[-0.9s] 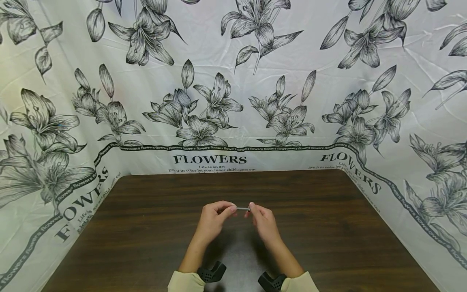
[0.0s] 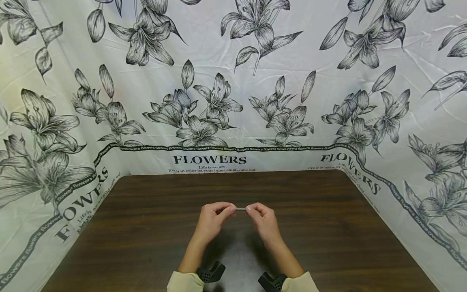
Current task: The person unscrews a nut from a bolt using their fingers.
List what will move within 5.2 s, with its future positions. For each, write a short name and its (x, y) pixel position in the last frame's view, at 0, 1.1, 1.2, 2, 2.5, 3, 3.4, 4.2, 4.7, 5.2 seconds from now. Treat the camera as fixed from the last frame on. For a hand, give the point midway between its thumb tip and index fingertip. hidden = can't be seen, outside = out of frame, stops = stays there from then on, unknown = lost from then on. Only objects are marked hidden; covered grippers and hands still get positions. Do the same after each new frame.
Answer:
silver metal bolt: (239, 208) (238, 208) (238, 207) (237, 208) (237, 208) (236, 208) (236, 211) (235, 218) (234, 222) (234, 224)
small metal nut: (247, 208) (246, 208) (246, 207) (246, 208) (245, 208) (245, 208) (246, 212) (253, 221) stops
left hand: (230, 210) (229, 209) (229, 209) (228, 209) (227, 209) (226, 209) (226, 212) (226, 220) (226, 224) (225, 226)
right hand: (241, 211) (239, 209) (239, 209) (239, 209) (238, 209) (240, 210) (239, 214) (246, 224) stops

